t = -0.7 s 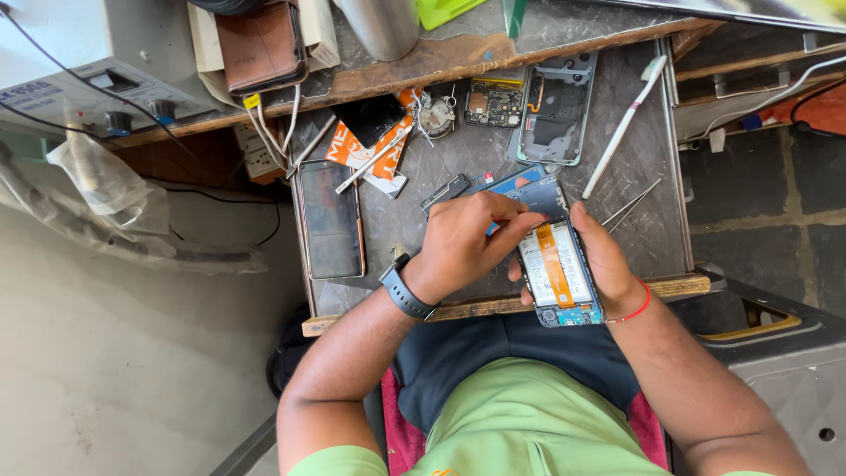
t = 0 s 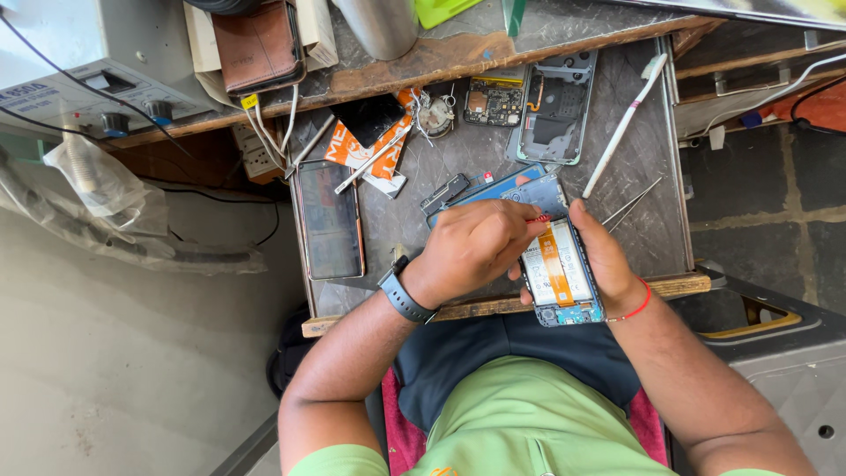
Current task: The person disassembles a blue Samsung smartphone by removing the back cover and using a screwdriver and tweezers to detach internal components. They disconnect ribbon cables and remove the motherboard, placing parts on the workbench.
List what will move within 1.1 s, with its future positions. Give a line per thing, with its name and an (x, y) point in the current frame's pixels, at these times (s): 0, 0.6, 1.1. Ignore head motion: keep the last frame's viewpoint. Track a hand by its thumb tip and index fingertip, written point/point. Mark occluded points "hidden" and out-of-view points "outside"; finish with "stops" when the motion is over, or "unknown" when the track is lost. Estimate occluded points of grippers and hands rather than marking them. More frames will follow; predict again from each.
right hand: (580, 198)/(520, 186) (577, 200)/(517, 199) (574, 204)/(512, 217)

